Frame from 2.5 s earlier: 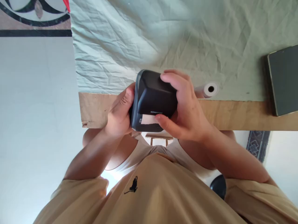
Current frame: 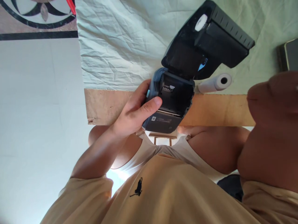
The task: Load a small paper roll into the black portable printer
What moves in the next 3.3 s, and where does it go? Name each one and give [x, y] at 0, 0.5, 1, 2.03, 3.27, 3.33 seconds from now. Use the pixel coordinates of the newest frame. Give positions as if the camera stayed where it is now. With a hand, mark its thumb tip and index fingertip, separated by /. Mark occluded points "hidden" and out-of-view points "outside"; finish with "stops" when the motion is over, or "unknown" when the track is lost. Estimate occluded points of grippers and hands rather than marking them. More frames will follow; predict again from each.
black portable printer: [176, 84] [179, 82] [178, 82] [177, 83] [172, 68] [172, 68]
thin paper roll with wide black core: hidden [259, 61] [253, 62] stops
thick white paper roll with narrow core: [216, 83] [216, 83] [216, 83] [208, 83] [182, 80] [180, 80]
left hand: [158, 95]/[167, 86] [161, 90]/[170, 87] [159, 92]/[168, 87] [157, 98]/[167, 86] [153, 95]/[162, 82] [154, 94]/[162, 82]

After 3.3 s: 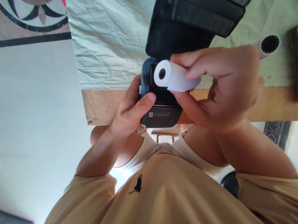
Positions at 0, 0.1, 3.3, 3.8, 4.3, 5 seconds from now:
black portable printer: [167, 62] [167, 62] [163, 93] [169, 82] [180, 78] [169, 78]
thick white paper roll with narrow core: [177, 75] [175, 75] [160, 118] [166, 105] [172, 107] hidden

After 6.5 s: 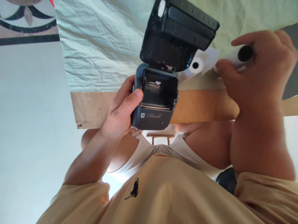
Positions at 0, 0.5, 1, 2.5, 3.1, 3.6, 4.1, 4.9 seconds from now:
black portable printer: [159, 80] [160, 76] [161, 71] [158, 95] [154, 96] stops
thin paper roll with wide black core: [235, 58] [247, 47] [169, 88] [158, 116] [153, 120] [152, 119] [152, 117] [148, 118]
right hand: [212, 70]/[229, 45] [222, 65]/[255, 10] [167, 95]/[165, 90] [208, 76]/[201, 67] [159, 115]/[163, 69] [159, 113]/[163, 70] [162, 108]/[167, 66] [156, 116]/[166, 68]

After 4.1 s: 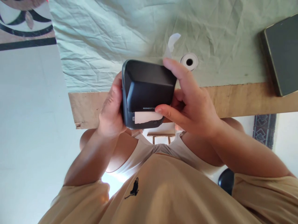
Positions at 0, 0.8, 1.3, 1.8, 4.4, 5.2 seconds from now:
black portable printer: [148, 92] [146, 93] [149, 92] [155, 70] [147, 76] [147, 76]
thin paper roll with wide black core: [147, 116] [144, 117] [147, 116] [155, 96] [221, 50] [221, 50]
thick white paper roll with narrow core: [188, 62] [188, 62] [188, 62] hidden [188, 77] [180, 75]
left hand: [109, 78]/[138, 68] [108, 78]/[133, 85] [104, 79]/[138, 79] [128, 97]/[149, 83] [131, 94]/[141, 83] [132, 91]/[140, 83]
right hand: [156, 106]/[160, 64] [151, 114]/[160, 66] [154, 114]/[164, 61] [178, 90]/[176, 97] [173, 80]/[179, 73] [176, 87]/[167, 67]

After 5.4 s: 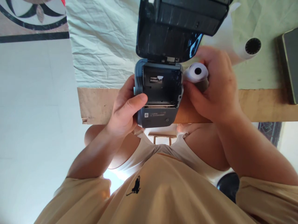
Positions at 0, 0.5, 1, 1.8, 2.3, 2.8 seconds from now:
black portable printer: [161, 75] [160, 75] [163, 66] [163, 72] [163, 72] [165, 71]
thick white paper roll with narrow core: [195, 73] [194, 71] [177, 84] [162, 92] [160, 94] [163, 100]
left hand: [146, 91]/[152, 82] [144, 92]/[151, 82] [143, 90]/[153, 84] [147, 91]/[155, 84] [153, 111]/[148, 64] [157, 115]/[148, 65]
right hand: [188, 83]/[187, 56] [188, 82]/[184, 60] [180, 91]/[173, 69] [171, 98]/[167, 99] [158, 117]/[161, 116] [189, 95]/[201, 78]

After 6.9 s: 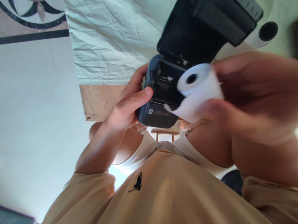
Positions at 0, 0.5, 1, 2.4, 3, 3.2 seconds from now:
black portable printer: [169, 75] [168, 74] [168, 74] [161, 74] [160, 73] [161, 67]
thick white paper roll with narrow core: [199, 89] [226, 72] [207, 66] [204, 72] [191, 83] [184, 96]
right hand: [194, 98]/[196, 84] [198, 81]/[213, 76] [192, 82]/[203, 44] [192, 84]/[195, 57] [185, 111]/[187, 71] [182, 123]/[173, 89]

